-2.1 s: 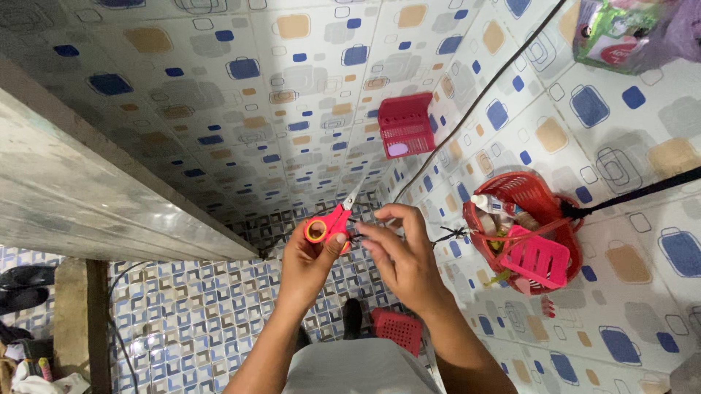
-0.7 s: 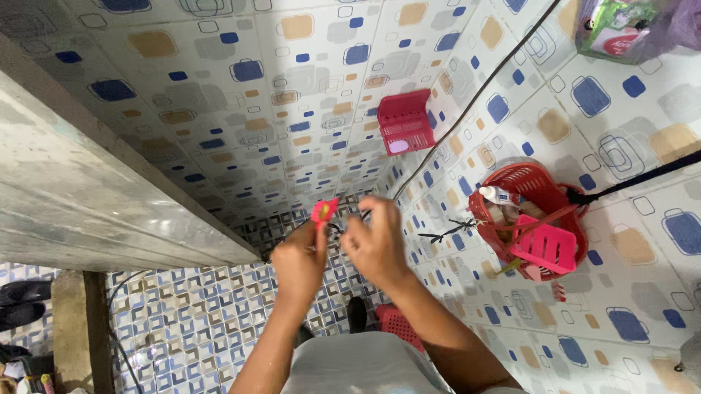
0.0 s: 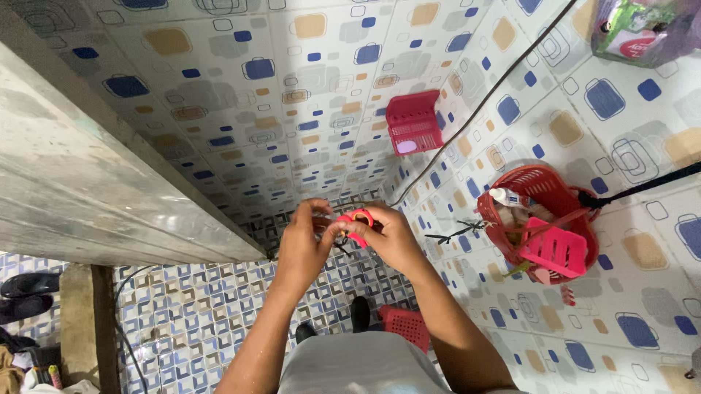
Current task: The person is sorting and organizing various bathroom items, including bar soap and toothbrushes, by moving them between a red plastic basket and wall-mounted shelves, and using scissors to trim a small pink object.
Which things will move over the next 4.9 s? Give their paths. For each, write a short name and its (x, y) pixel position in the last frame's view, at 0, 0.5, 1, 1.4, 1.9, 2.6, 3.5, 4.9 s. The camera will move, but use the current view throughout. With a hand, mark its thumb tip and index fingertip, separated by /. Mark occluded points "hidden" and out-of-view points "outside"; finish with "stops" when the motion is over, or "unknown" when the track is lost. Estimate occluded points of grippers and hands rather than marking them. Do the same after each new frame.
red-handled scissors: (355, 224) (362, 220) (370, 219) (374, 216) (406, 204) (373, 216) (346, 223) (348, 181)
short black cord: (341, 247) (348, 253) (355, 258) hidden hidden hidden (301, 191) (312, 129)
left hand: (339, 223)/(324, 205) (352, 227)/(336, 211) (357, 222)/(340, 200) (361, 220)/(347, 204) (348, 213)/(342, 200) (366, 216)/(352, 201) (318, 210)/(331, 210) (320, 128)/(304, 116)
right hand: (347, 227)/(345, 218) (355, 225)/(360, 205) (363, 224)/(370, 204) (367, 219)/(372, 198) (403, 201)/(404, 185) (370, 218)/(370, 197) (367, 206)/(354, 207) (361, 176)/(349, 172)

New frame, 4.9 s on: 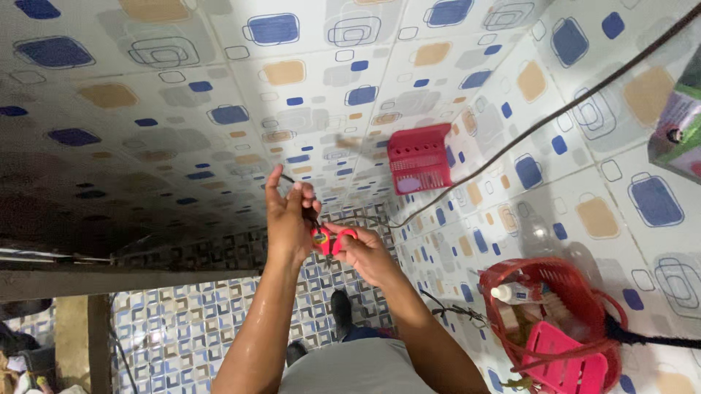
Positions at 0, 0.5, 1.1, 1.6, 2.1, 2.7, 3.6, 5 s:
red-handled scissors: (332, 242) (353, 231) (379, 242) (363, 233) (428, 150) (407, 153) (409, 146) (409, 146)
short black cord: (294, 185) (343, 183) (275, 209) (304, 211) (300, 243) (296, 249) (385, 286) (375, 273)
left hand: (301, 186)/(285, 168) (306, 204)/(327, 199) (285, 219)/(284, 196) (342, 236)/(345, 209) (328, 253)/(326, 236) (325, 263)/(325, 245) (411, 322)/(423, 306) (419, 312)/(426, 299)
right hand: (347, 237)/(334, 230) (388, 225)/(375, 207) (413, 226)/(398, 212) (360, 238)/(357, 221) (425, 148)/(425, 144) (406, 171)/(420, 154) outside/(577, 386) (525, 265)/(538, 267)

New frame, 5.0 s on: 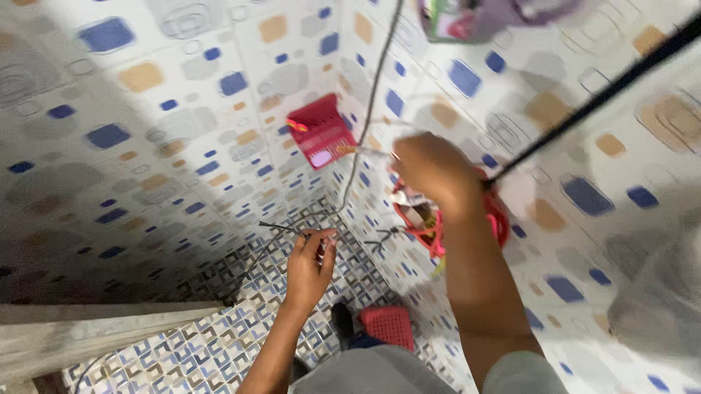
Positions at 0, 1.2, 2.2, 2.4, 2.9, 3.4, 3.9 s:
short black cord: (280, 228) (245, 255) (317, 231) (343, 228) (378, 233) (381, 236) (360, 239)
pink slotted soap tray: (471, 234) (471, 234) (471, 234) (471, 234) (486, 237) (457, 210) (439, 202)
pale toothbrush: (370, 152) hidden (351, 100) stops
left hand: (333, 245)/(334, 232) (292, 251)/(288, 241) (360, 256)/(363, 244) (386, 258)/(390, 246) (418, 265)/(421, 255) (416, 267)/(420, 259) (396, 270)/(400, 259)
right hand: (390, 165)/(403, 163) (336, 83)/(335, 79) (509, 209)/(509, 192) (510, 247)/(519, 237) (512, 258)/(515, 260) (478, 232)/(481, 236) (471, 233)/(477, 222)

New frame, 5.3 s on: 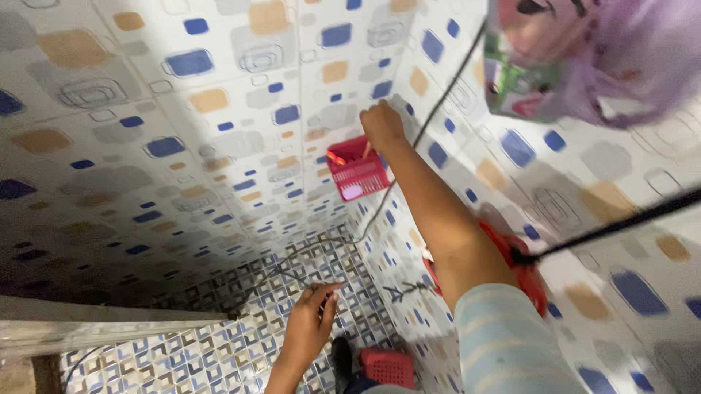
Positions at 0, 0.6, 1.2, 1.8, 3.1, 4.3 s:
short black cord: (294, 278) (278, 284) (295, 271) (360, 279) (427, 226) (442, 204)
small whitish tape roll: (458, 282) (458, 282) (458, 282) (458, 282) (447, 263) (458, 232)
left hand: (334, 295)/(338, 283) (319, 295)/(321, 284) (333, 291)/(337, 280) (394, 317)/(401, 306) (442, 272)/(441, 254) (471, 240)/(460, 227)
right hand: (373, 128)/(371, 123) (367, 126)/(367, 126) (373, 122)/(370, 115) (536, 303)/(543, 269) (486, 335)/(487, 334) (458, 299)/(447, 272)

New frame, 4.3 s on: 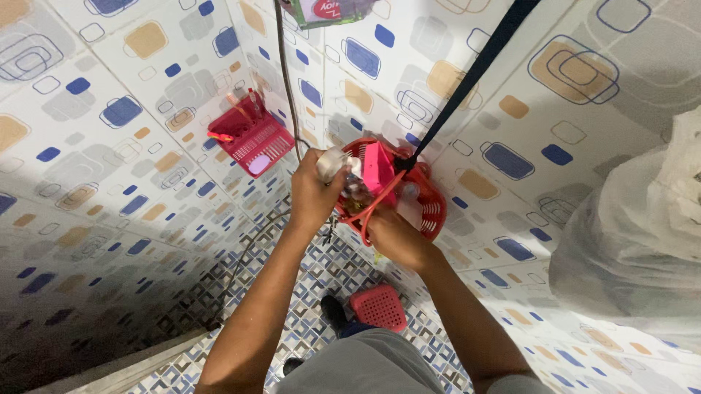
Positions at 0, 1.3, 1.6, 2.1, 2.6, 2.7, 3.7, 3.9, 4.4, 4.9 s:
short black cord: (302, 143) (301, 164) (309, 166) (304, 173) (287, 171) (290, 169) (289, 175) (288, 175) (267, 172) (227, 250)
blue-purple toothbrush: hidden hidden hidden (384, 225) (373, 215) (377, 214) (366, 212) (383, 237) (430, 251) (235, 133)
small whitish tape roll: (331, 164) (335, 185) (344, 191) (337, 195) (319, 190) (322, 188) (316, 194) (315, 193) (297, 191) (247, 276)
left hand: (347, 166)/(332, 158) (351, 192)/(338, 179) (356, 198)/(344, 184) (351, 199)/(338, 185) (336, 191)/(322, 181) (338, 192)/(324, 181) (339, 193)/(324, 185) (338, 191)/(324, 183) (332, 185)/(304, 181) (279, 265)/(263, 268)
right hand: (369, 226)/(348, 206) (402, 212)/(406, 200) (417, 220)/(423, 214) (381, 204)/(367, 193) (366, 188)/(355, 186) (373, 187)/(361, 187) (379, 217)/(376, 202) (377, 227)/(376, 233) (462, 262)/(443, 227) (252, 138)/(251, 126)

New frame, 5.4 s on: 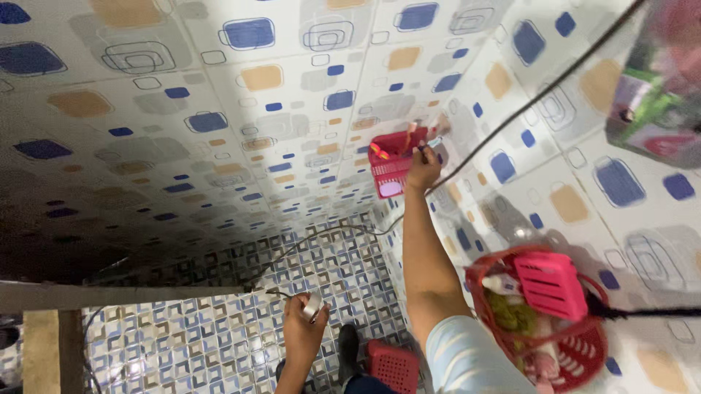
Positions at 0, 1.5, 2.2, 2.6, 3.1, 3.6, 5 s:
short black cord: (279, 293) (304, 274) (408, 269) (490, 266) (484, 260) (480, 259) (475, 263)
small whitish tape roll: (312, 308) (332, 296) (430, 327) (489, 325) (485, 309) stops
yellow-green scrub cloth: (513, 317) (513, 317) (513, 317) (507, 330) (535, 341) (546, 347) hidden
left hand: (326, 308)/(311, 303) (346, 293)/(333, 289) (445, 333)/(443, 306) (491, 329)/(515, 311) (485, 314)/(511, 296) (484, 315)/(506, 295) (483, 309)/(510, 286)
right hand: (415, 148)/(421, 142) (391, 297)/(386, 286) outside/(612, 388) (527, 343)/(533, 341) (572, 346)/(576, 339) (560, 355)/(561, 340) (533, 362)/(518, 353)

